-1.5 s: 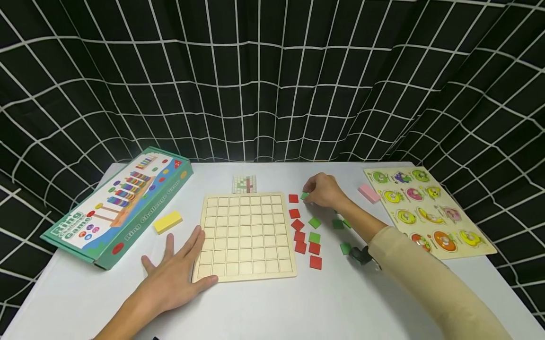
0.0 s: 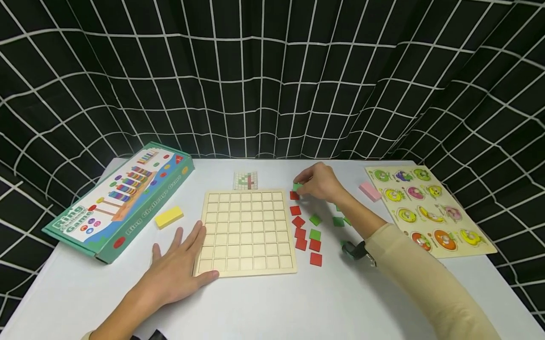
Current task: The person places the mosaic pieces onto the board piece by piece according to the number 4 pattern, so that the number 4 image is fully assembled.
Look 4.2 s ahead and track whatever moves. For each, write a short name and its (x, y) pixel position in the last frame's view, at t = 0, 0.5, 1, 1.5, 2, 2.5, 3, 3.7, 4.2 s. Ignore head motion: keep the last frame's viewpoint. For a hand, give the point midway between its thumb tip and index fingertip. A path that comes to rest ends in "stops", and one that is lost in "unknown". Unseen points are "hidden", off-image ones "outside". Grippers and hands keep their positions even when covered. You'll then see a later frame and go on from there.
green square mosaic tile: (296, 187) (282, 186) (267, 189) (259, 194) stops
right hand: (301, 188) (287, 187) (273, 191) (267, 194) (264, 196) (263, 197) (262, 195) (284, 187) (318, 190)

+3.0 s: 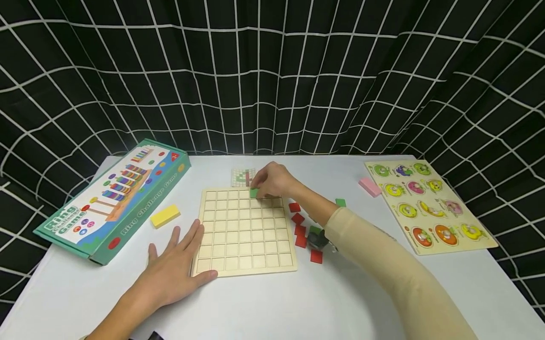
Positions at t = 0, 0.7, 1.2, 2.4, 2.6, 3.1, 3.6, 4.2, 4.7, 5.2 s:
green square mosaic tile: (341, 202) (341, 202) (341, 202) (340, 202) (341, 202) (340, 202) (339, 201) (333, 198) (324, 197) (307, 195)
right hand: (261, 192) (283, 184) (317, 186) (345, 201) (345, 202) (344, 203) (342, 202) (337, 199) (328, 198) (311, 195)

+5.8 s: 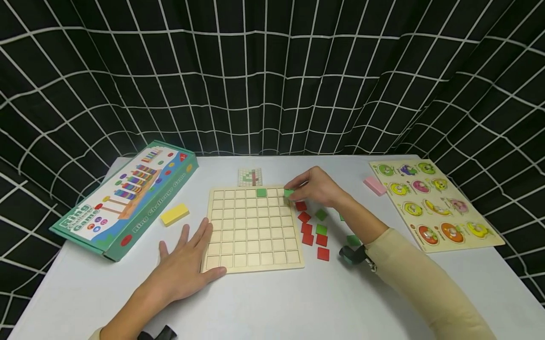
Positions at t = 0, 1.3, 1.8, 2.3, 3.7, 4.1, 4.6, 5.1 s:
green square mosaic tile: (289, 194) (258, 200) (251, 202) stops
right hand: (293, 194) (263, 201) (258, 202) (258, 203) (258, 201) (268, 196) (298, 194) (321, 200)

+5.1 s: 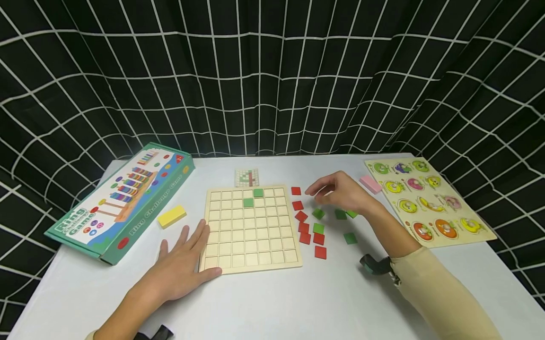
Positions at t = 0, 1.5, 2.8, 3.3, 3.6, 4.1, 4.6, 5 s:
light green square mosaic tile: (318, 213) (317, 213) (302, 202) (290, 200) (283, 201) (268, 203) (256, 206) (247, 208)
right hand: (317, 199) (321, 214) (306, 202) (295, 200) (287, 201) (274, 204) (262, 207) (254, 210)

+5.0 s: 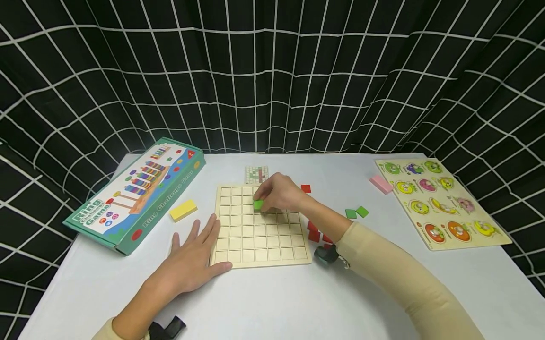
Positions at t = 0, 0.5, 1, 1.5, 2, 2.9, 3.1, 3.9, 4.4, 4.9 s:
light green square mosaic tile: (258, 205) (250, 207) stops
right hand: (265, 207) (256, 209) (253, 210) (253, 209) (253, 210) (262, 203) (269, 201) (320, 197) (345, 197) (359, 204)

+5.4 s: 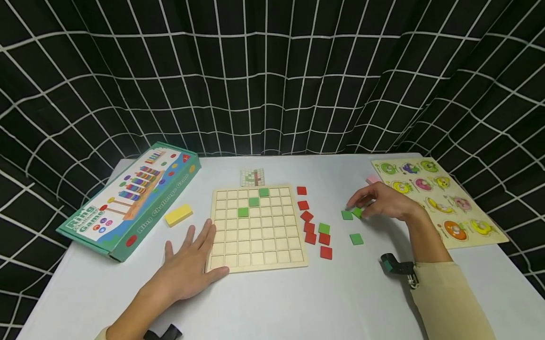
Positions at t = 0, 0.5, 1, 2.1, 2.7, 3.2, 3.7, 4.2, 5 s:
light green square mosaic tile: (358, 212) (359, 212) (359, 212) (357, 208) (349, 206) (336, 205) (313, 206) (293, 209) (259, 217)
right hand: (361, 211) (361, 215) (361, 214) (361, 209) (353, 206) (340, 206) (317, 206) (298, 209) (265, 219)

